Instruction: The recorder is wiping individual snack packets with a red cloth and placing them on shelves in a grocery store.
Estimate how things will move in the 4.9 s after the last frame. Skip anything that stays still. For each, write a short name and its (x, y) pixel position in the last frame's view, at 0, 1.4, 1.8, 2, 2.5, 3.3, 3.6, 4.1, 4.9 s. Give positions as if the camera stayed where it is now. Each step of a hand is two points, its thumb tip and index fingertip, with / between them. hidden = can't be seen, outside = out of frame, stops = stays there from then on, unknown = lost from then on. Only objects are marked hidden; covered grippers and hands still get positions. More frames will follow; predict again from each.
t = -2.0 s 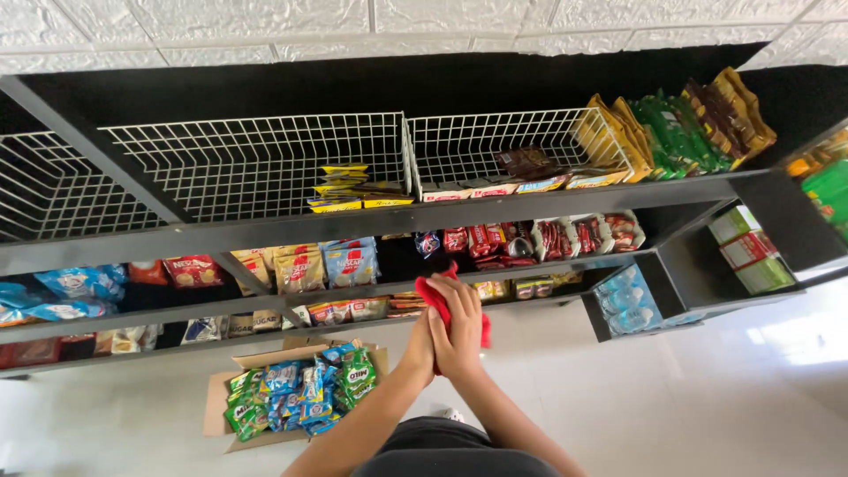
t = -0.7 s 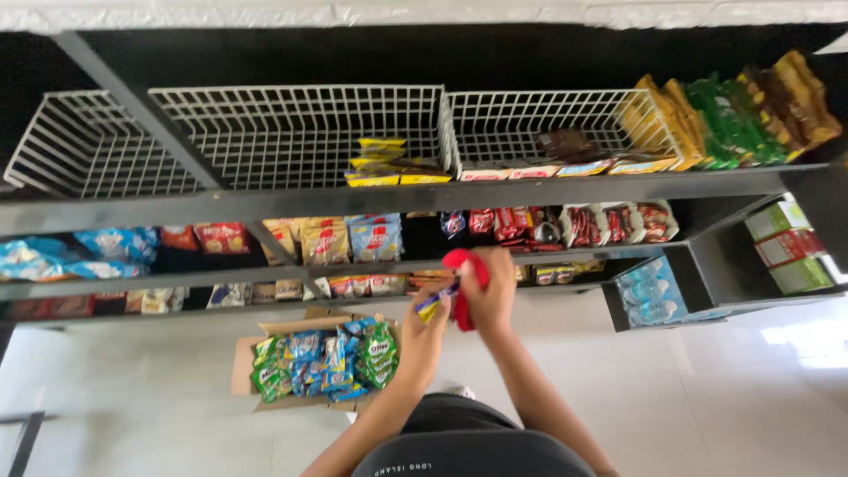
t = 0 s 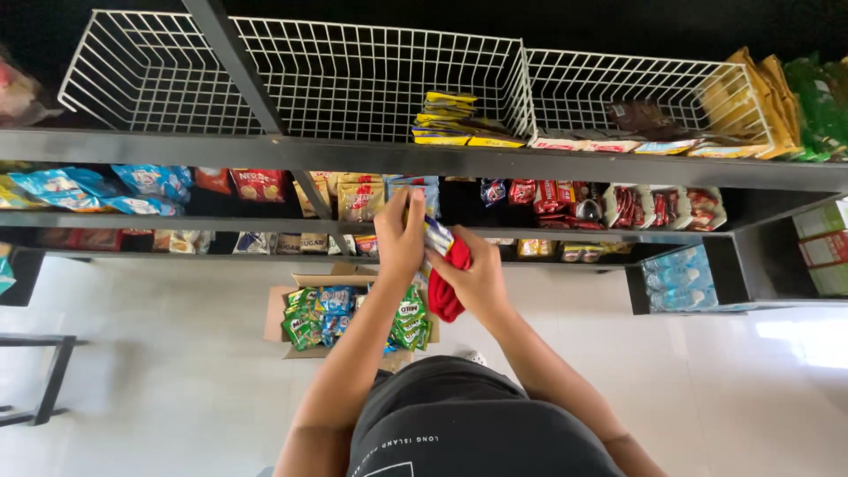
red cloth: (448, 281) (483, 212) (451, 193) (476, 184) (430, 261) (379, 272) (439, 268) (522, 223) (598, 117)
yellow Birch Tree milk sachet: (436, 240) (425, 220) (426, 166) (432, 186) (374, 222) (326, 288) (431, 282) (468, 185) (509, 69)
left hand: (420, 192)/(421, 218) (433, 196)/(423, 199) (428, 164)/(441, 172) (408, 165)/(417, 177) (344, 204)/(357, 206) (318, 296)/(321, 289) (429, 278)/(436, 290) (483, 182)/(484, 170) (464, 79)/(485, 53)
right hand: (421, 258)/(442, 258) (465, 195)/(450, 176) (436, 161)/(437, 137) (475, 142)/(477, 132) (404, 248)/(400, 226) (379, 242)/(368, 241) (426, 237)/(426, 241) (501, 191)/(501, 171) (544, 63)/(549, 53)

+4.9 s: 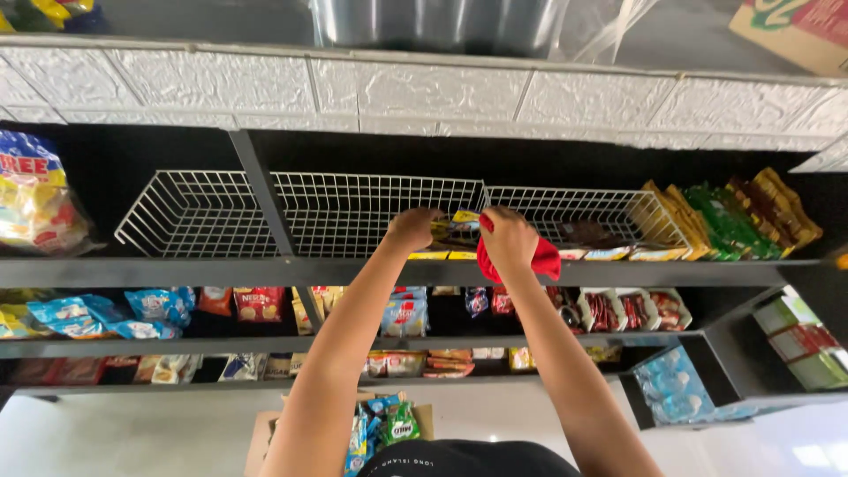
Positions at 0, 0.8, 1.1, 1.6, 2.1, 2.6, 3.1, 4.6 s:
red cloth: (527, 257) (528, 250) (524, 235) (525, 229) (520, 210) (524, 207) (496, 249) (420, 432)
yellow Birch Tree milk sachet: (458, 225) (433, 216) (445, 201) (457, 216) (453, 213) (456, 208) (457, 217) hidden
left hand: (426, 233)/(440, 214) (413, 213)/(428, 195) (419, 195)/(436, 178) (443, 216)/(447, 214) (457, 213)/(450, 208) (453, 213)/(452, 198) (448, 216)/(452, 205) outside
right hand: (481, 221)/(484, 215) (473, 234)/(471, 233) (471, 230)/(472, 223) (470, 203)/(467, 189) (473, 216)/(473, 210) (474, 208)/(472, 206) (476, 213)/(478, 207) (432, 415)/(422, 415)

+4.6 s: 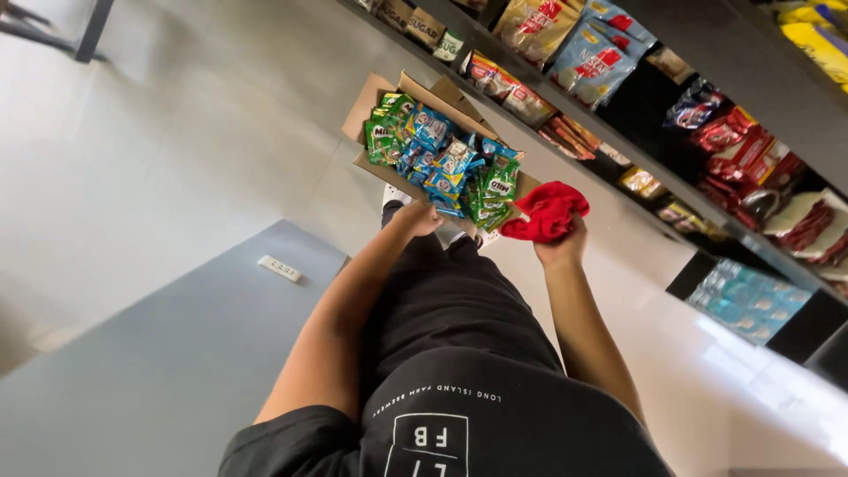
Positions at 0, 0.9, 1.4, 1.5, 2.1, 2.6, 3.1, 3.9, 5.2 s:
red cloth: (546, 212) (498, 258) (509, 244) (508, 240) (533, 204) (478, 176) (524, 142) (467, 192) (601, 228)
blue Bear Brand milk sachet: (456, 158) (456, 158) (469, 153) (470, 151) (466, 151) (511, 118) (483, 193) (457, 109) (577, 182)
left hand: (442, 222)/(432, 224) (442, 205)/(451, 191) (462, 191)/(462, 175) (464, 183)/(459, 164) (459, 147)/(469, 116) (484, 91)/(521, 100) (489, 132)/(533, 104) (464, 67)/outside (571, 174)/(582, 159)
right hand: (569, 206)/(561, 200) (515, 261)/(519, 255) (526, 243)/(532, 240) (525, 239)/(532, 235) (544, 205)/(562, 195) (473, 154)/(482, 140) (532, 109)/(546, 103) (442, 190)/(451, 169) (575, 201)/(601, 160)

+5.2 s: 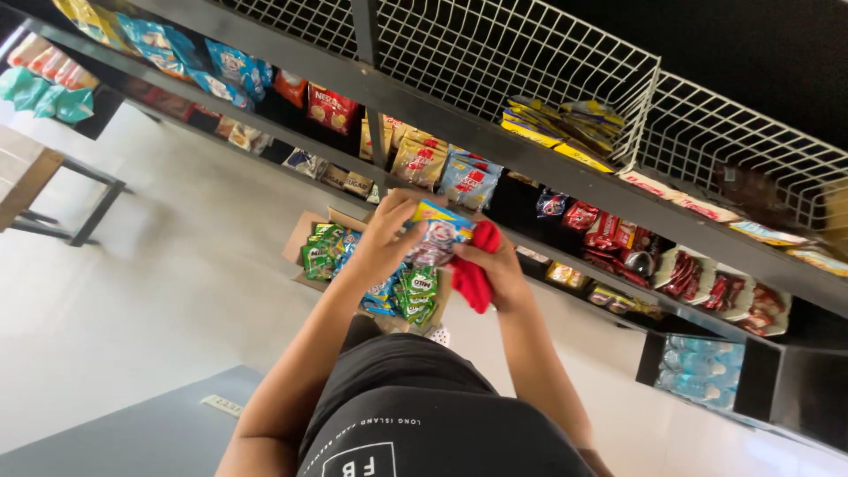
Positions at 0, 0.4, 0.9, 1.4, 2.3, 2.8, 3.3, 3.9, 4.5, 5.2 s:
red cloth: (476, 268) (490, 249) (479, 211) (503, 197) (458, 237) (462, 311) (451, 318) (436, 307) (428, 253) (587, 221)
blue Bear Brand milk sachet: (439, 233) (446, 229) (488, 81) (518, 91) (483, 107) stops
blue Bear Brand milk sachet: (375, 276) (375, 276) (375, 276) (375, 276) (375, 276) (375, 276) (365, 275) (333, 253) (379, 206) (644, 271)
left hand: (428, 226)/(434, 216) (442, 223)/(438, 206) (488, 78)/(488, 74) (509, 91)/(520, 80) (420, 238)/(432, 218) (363, 324)/(362, 304) (383, 313)/(381, 308) (366, 283)/(361, 294) (421, 234)/(408, 228) (567, 277)/(564, 228)
right hand: (446, 249)/(461, 221) (459, 228)/(474, 212) (469, 185)/(477, 174) (504, 166)/(505, 164) (460, 219)/(464, 217) (456, 279)/(468, 286) (452, 293)/(463, 295) (440, 282)/(450, 284) (428, 242)/(430, 232) (572, 229)/(596, 205)

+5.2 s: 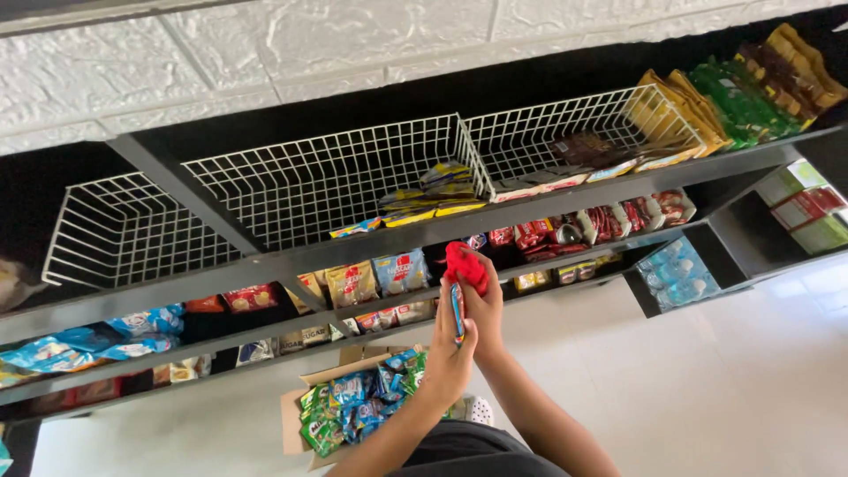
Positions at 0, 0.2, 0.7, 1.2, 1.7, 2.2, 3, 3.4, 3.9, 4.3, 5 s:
red cloth: (465, 268) (482, 287) (458, 274) (353, 288) (304, 360) (353, 339) (343, 311) (331, 335) (336, 355) (372, 355) (405, 355)
blue Bear Brand milk sachet: (456, 311) (460, 264) (430, 284) (341, 338) (324, 350) (309, 361) (239, 424) (230, 424) (247, 383) (293, 337) (357, 323)
left hand: (473, 321)/(451, 284) (476, 277)/(440, 233) (458, 299)/(412, 245) (363, 335)/(334, 291) (328, 346)/(332, 326) (287, 343)/(272, 348) (217, 427)/(227, 357) (255, 412)/(209, 358) (265, 375)/(230, 332) (325, 321)/(287, 310) (350, 298)/(347, 297)
right hand: (459, 280)/(462, 253) (472, 301)/(472, 272) (455, 303)/(449, 286) (353, 308)/(343, 279) (302, 365)/(283, 348) (345, 349)/(339, 319) (352, 317)/(348, 303) (337, 325)/(316, 316) (312, 345)/(317, 331) (341, 365)/(357, 342) (364, 360)/(378, 337)

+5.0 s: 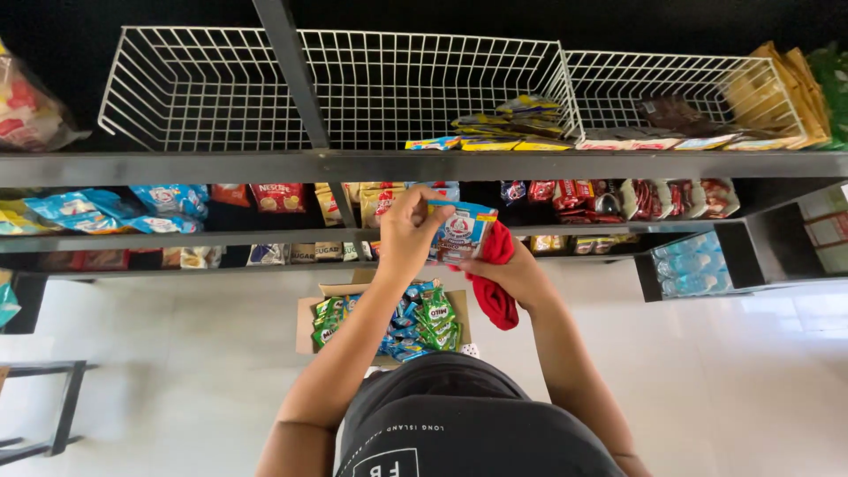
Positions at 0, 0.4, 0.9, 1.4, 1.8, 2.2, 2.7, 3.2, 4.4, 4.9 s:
red cloth: (494, 276) (517, 216) (493, 195) (470, 176) (456, 189) (446, 273) (459, 336) (298, 314) (320, 285) (453, 342)
blue Bear Brand milk sachet: (460, 232) (432, 111) (465, 113) (468, 120) (441, 188) stops
left hand: (451, 205)/(446, 204) (424, 101)/(418, 94) (446, 109)/(449, 108) (462, 119)/(461, 119) (441, 140)/(428, 104) (402, 286)/(389, 269) (391, 387)/(378, 384) (383, 370)/(378, 379) (380, 379)/(375, 385) (389, 362)/(380, 360)
right hand: (451, 271)/(467, 253) (498, 189)/(519, 176) (459, 157)/(485, 104) (449, 148)/(482, 108) (441, 178)/(452, 141) (436, 233)/(437, 247) (440, 308)/(455, 307) (308, 415)/(304, 325) (319, 298)/(327, 285) (438, 312)/(447, 317)

